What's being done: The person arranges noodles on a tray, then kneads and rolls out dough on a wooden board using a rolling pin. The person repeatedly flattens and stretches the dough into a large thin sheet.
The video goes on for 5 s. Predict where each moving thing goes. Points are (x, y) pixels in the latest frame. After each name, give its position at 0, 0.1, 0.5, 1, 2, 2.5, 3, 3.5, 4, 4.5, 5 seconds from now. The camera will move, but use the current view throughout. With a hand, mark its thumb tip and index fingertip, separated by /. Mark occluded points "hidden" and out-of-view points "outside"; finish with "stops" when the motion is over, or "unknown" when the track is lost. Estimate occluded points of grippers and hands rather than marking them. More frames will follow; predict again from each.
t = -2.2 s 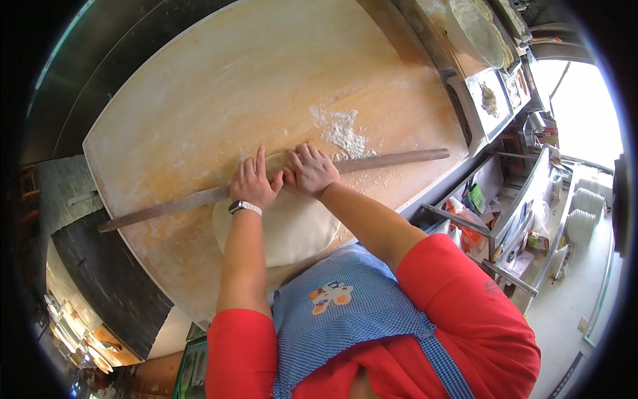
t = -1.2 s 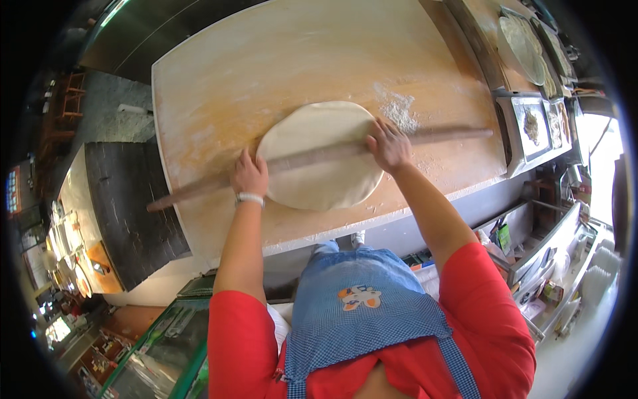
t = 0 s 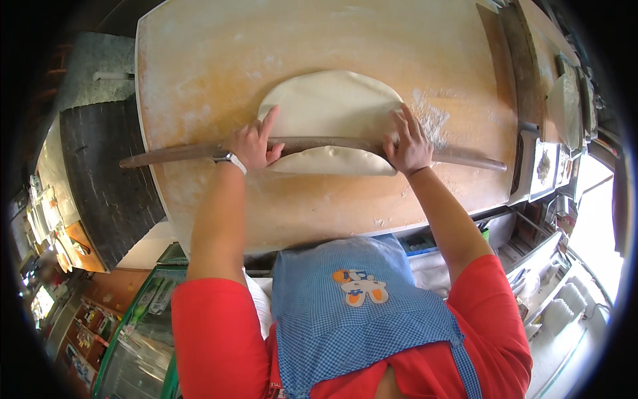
long wooden rolling pin: (319, 145) (321, 139) (325, 128) (337, 180) (320, 134) (330, 148) (342, 124) (348, 108) (352, 149) (342, 125) (364, 111)
round sheet of dough: (331, 122) (331, 121) (333, 114) (340, 167) (332, 156) (338, 171) (332, 169) (326, 163) (341, 155) (339, 156) (349, 162)
left hand: (276, 143)/(275, 106) (275, 138)/(277, 102) (282, 120)/(256, 106) (295, 173)/(270, 151) (285, 131)/(289, 103) (319, 136)/(301, 113) (298, 115)/(297, 96) (292, 85)/(292, 73) (309, 135)/(296, 107) (337, 106)/(337, 83) (344, 67)/(338, 59)
right hand: (388, 136)/(393, 113) (382, 135)/(386, 111) (385, 119)/(400, 100) (393, 156)/(401, 130) (368, 122)/(376, 100) (364, 136)/(379, 122) (332, 124)/(348, 108) (329, 102)/(342, 93) (386, 161)/(400, 145) (386, 145)/(398, 136) (391, 118)/(405, 110)

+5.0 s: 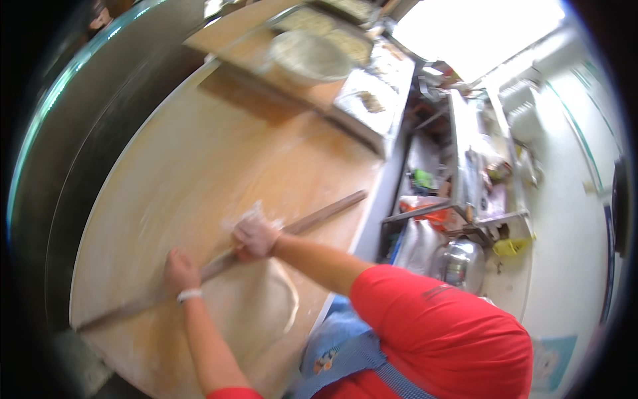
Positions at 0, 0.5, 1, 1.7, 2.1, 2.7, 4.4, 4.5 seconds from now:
long wooden rolling pin: (219, 265) (242, 284) (264, 308) (222, 320) (224, 320) (265, 346) (259, 338) (258, 339)
round sheet of dough: (249, 304) (233, 307) (235, 311) (213, 311) (216, 311) (229, 316) stops
left hand: (181, 254)/(174, 252) (186, 329)/(174, 327) (227, 359)/(210, 359) (205, 341)/(182, 330) (206, 345)/(185, 346) (248, 357)/(222, 357) stops
right hand: (235, 249)/(235, 234) (256, 268)/(252, 247) (265, 277)/(249, 262) (242, 254)/(225, 242) (254, 259)/(245, 240) (302, 289)/(288, 275) (285, 295)/(279, 269) (285, 296)/(279, 270)

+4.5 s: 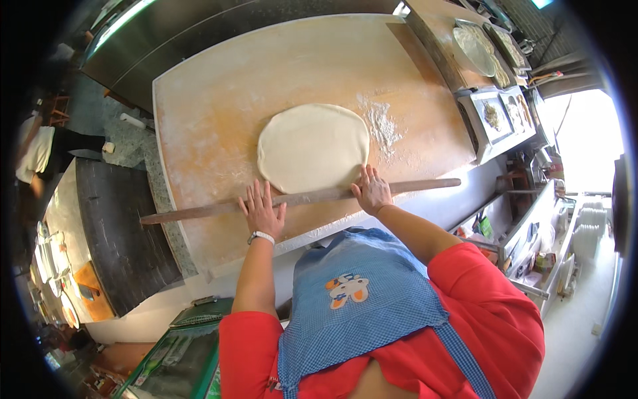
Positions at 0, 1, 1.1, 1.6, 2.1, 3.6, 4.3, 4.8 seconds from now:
long wooden rolling pin: (304, 198) (336, 206) (337, 205) (338, 202) (313, 217) (292, 221) (290, 221) (272, 215)
round sheet of dough: (313, 149) (361, 123) (401, 109) (399, 122) (396, 122) (336, 142) stops
left hand: (282, 204)/(266, 181) (279, 213)/(262, 203) (277, 214)/(259, 204) (273, 208)/(257, 199) (276, 219)/(263, 210) (304, 225)/(269, 209) (314, 221)/(276, 205) (314, 215)/(282, 199)
right hand: (353, 185)/(365, 165) (359, 84)/(362, 86) (377, 64)/(381, 63) (363, 144)/(361, 145) (380, 156)/(384, 134) (439, 53)/(436, 51) (353, 140)/(342, 129) (298, 158)/(289, 138)

